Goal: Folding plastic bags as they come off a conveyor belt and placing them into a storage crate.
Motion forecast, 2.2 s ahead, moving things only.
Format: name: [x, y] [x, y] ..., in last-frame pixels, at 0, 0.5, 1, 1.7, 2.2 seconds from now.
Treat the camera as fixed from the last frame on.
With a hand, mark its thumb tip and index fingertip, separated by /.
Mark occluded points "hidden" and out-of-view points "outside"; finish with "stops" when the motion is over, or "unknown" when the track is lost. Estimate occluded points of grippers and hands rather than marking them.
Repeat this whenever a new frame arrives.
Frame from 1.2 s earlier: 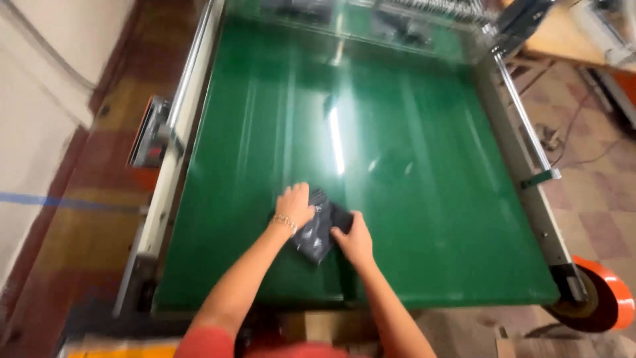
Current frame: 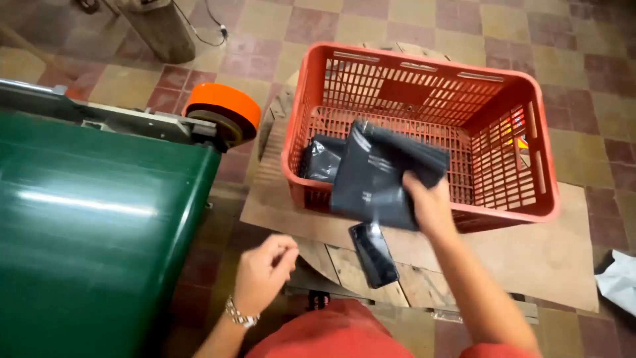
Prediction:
folded black plastic bags: [386, 176] [347, 164] [341, 168] [350, 156] [313, 164]
left hand: [294, 251]/[295, 252] [335, 184]/[352, 143] [337, 178]/[360, 149] [356, 180]/[365, 137] [199, 301]/[189, 297]
right hand: [406, 175]/[411, 161] [348, 152]/[345, 153] [362, 174]/[375, 179] unknown

